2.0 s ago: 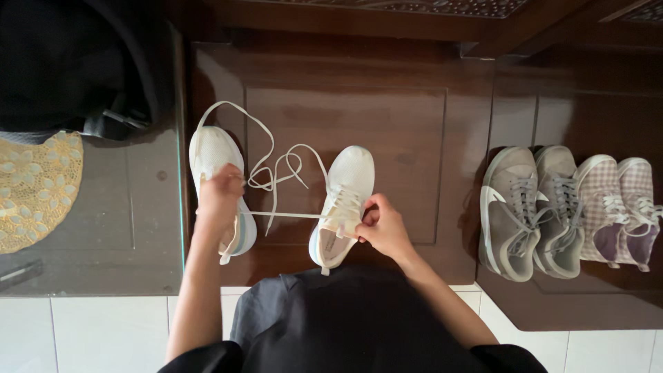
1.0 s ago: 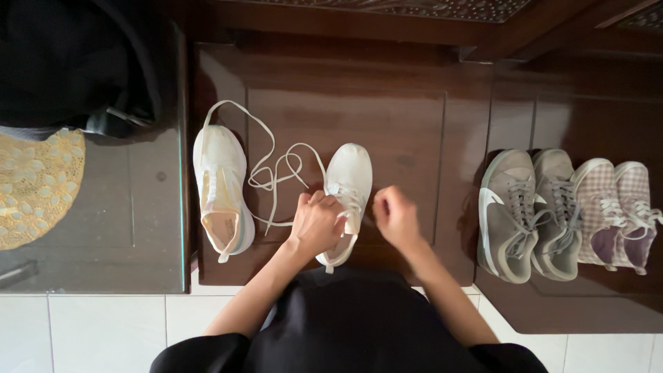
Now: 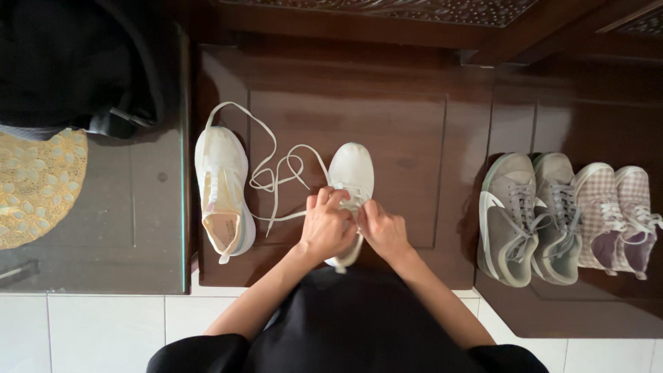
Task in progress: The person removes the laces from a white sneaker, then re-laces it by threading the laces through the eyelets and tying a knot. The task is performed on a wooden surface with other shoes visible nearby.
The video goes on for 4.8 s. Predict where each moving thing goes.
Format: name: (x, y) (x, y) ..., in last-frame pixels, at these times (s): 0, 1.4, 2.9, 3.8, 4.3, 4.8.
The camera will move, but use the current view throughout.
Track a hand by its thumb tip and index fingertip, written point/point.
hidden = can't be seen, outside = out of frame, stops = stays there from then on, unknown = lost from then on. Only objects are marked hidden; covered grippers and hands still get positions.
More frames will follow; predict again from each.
white sneaker: (348, 200) (350, 205) (362, 202) (358, 204) (356, 205) (356, 195)
white shoelace: (336, 195) (335, 193) (354, 197) (345, 201) (324, 188) (321, 176)
left hand: (351, 224)/(349, 220) (342, 233)/(346, 227) (351, 251)/(343, 249) (339, 206)/(341, 196) (272, 188)/(274, 189) (231, 179)/(230, 179)
right hand: (362, 212)/(368, 211) (372, 213)/(367, 208) (390, 204)/(379, 198) (351, 202)/(354, 198) (362, 193)/(366, 195) (377, 180)/(381, 180)

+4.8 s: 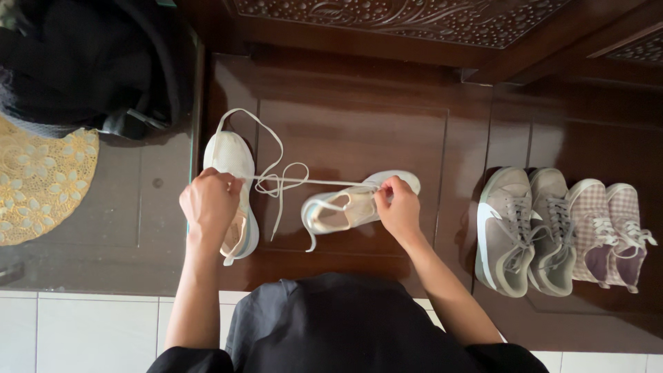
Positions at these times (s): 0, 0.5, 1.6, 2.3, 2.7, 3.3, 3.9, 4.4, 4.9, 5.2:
white sneaker: (359, 203) (361, 202) (358, 200) (356, 203) (370, 209) (369, 208) (371, 213) (368, 214) (350, 216) (350, 215)
white shoelace: (326, 183) (359, 145) (342, 193) (344, 190) (358, 204) (362, 202) (374, 210) (349, 206) (334, 205) (325, 208)
left hand: (239, 182)/(238, 182) (337, 159)/(332, 158) (341, 199)/(341, 202) (350, 223)/(337, 198) (359, 228)/(349, 206) (357, 228)/(364, 205) (366, 222)/(369, 199) (349, 213)/(352, 193) (322, 208)/(329, 201) (312, 217)/(319, 220)
right hand: (380, 189)/(384, 189) (351, 206)/(346, 191) (351, 213)/(354, 201) (358, 211)/(355, 206) (373, 228)/(377, 227) (373, 232)/(378, 235) (392, 212)/(387, 226) (383, 179)/(368, 167) (382, 196)/(375, 185) (381, 197)/(378, 189)

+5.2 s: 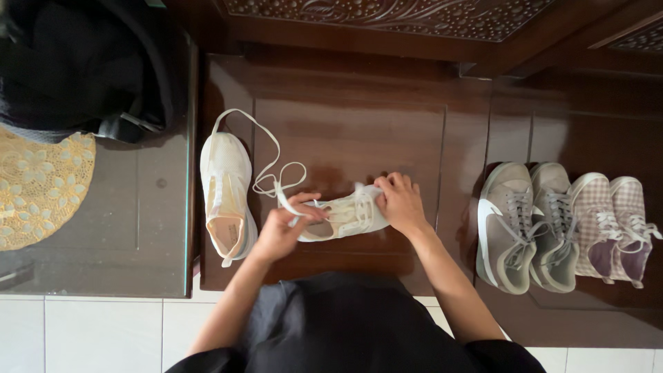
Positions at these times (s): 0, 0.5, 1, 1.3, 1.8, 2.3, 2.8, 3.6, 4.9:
white sneaker: (349, 214) (344, 213) (353, 199) (361, 186) (362, 187) (362, 187) (364, 205) (364, 205) (358, 202)
white shoelace: (323, 208) (301, 193) (316, 193) (321, 178) (323, 181) (322, 185) (327, 204) (344, 216) (353, 213)
left hand: (311, 218)/(317, 220) (256, 167)/(260, 172) (332, 211)/(322, 206) (336, 196)/(325, 185) (340, 190)/(343, 183) (346, 193)/(354, 187) (343, 218)/(344, 222) (337, 226)/(334, 224) (340, 219)/(341, 204)
right hand: (381, 196)/(377, 187) (380, 195)/(380, 184) (395, 173)/(399, 164) (407, 168)/(414, 159) (418, 173)/(424, 165) (416, 170)/(423, 160) (394, 165)/(394, 158) (382, 161)/(382, 151) (364, 240)/(367, 236)

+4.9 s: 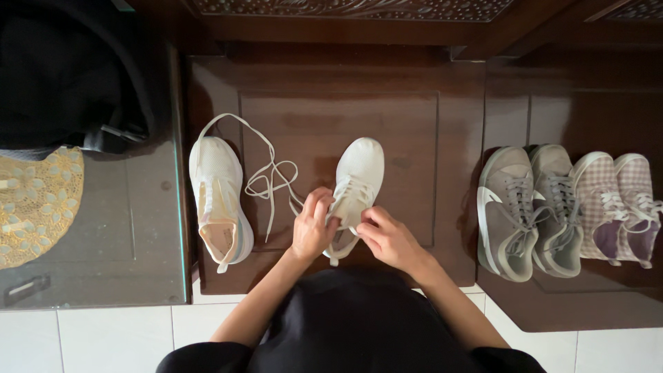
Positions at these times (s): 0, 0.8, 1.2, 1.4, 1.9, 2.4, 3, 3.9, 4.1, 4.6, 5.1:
white sneaker: (352, 197) (351, 192) (351, 192) (351, 192) (351, 188) (365, 211) (357, 205) stops
white shoelace: (350, 207) (377, 201) (378, 203) (378, 203) (353, 185) (332, 173) (387, 162) (372, 158) (370, 160) (353, 169) (350, 181)
left hand: (334, 215)/(334, 200) (319, 175)/(326, 175) (295, 168)/(281, 145) (333, 212)/(338, 210) (344, 199)/(351, 193) (343, 205)/(350, 206) (334, 206)/(343, 197) stops
right hand: (359, 236)/(361, 232) (411, 194)/(404, 203) (430, 194)/(423, 203) (432, 179)/(428, 182) (386, 176)/(381, 165) (341, 183)/(329, 182) (460, 116)/(452, 111) (436, 135)/(439, 134) (416, 143)/(424, 142) (378, 176)/(378, 170) (362, 187)/(364, 185)

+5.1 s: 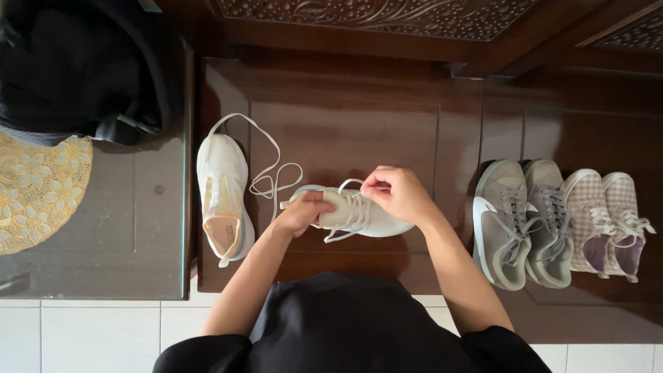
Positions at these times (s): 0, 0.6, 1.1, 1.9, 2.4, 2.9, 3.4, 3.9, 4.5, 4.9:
white sneaker: (354, 210) (354, 211) (352, 212) (350, 215) (349, 211) (350, 190) (318, 145) (339, 156) (340, 180) (343, 186)
white shoelace: (350, 186) (350, 188) (347, 191) (345, 192) (342, 196) (340, 189) (336, 189) (344, 199) (348, 216) (356, 224)
left hand: (333, 206)/(340, 204) (333, 207)/(340, 204) (336, 207)/(342, 205) (338, 207)/(342, 209) (334, 201)/(341, 203) (331, 193)/(340, 189) (304, 162)/(308, 148) (326, 178)/(332, 165) (331, 201)/(329, 185) (318, 213)/(313, 218)
right hand: (364, 190)/(365, 188) (362, 193)/(365, 193) (356, 202)/(358, 202) (355, 202)/(354, 205) (344, 208)/(348, 201) (342, 208)/(351, 206) (365, 245)/(373, 245) (350, 186)/(355, 184) (342, 201)/(348, 197) (345, 203)/(349, 201)

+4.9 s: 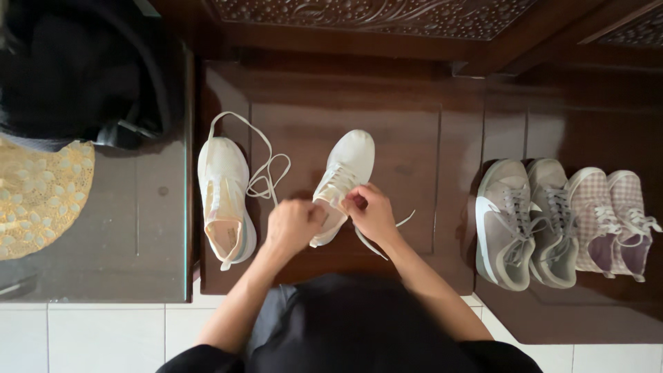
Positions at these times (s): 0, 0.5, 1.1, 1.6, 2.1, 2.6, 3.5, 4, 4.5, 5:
white shoelace: (357, 223) (357, 219) (356, 209) (348, 201) stops
left hand: (319, 212)/(313, 217) (330, 189)/(332, 183) (327, 184)/(320, 185) (331, 199)/(340, 197) (333, 201)/(340, 195) (340, 204)/(343, 195) (341, 207)/(343, 205) (339, 201)/(344, 201) (334, 197)/(341, 197) (333, 195)/(339, 194)
right hand: (345, 202)/(349, 200) (348, 199)/(351, 196) (357, 186)/(357, 187) (335, 191)/(338, 191) (356, 192)/(356, 191) (358, 216)/(360, 211) (353, 208)/(352, 205) (347, 203)/(352, 199) (346, 202)/(350, 198) (351, 204)/(361, 201)

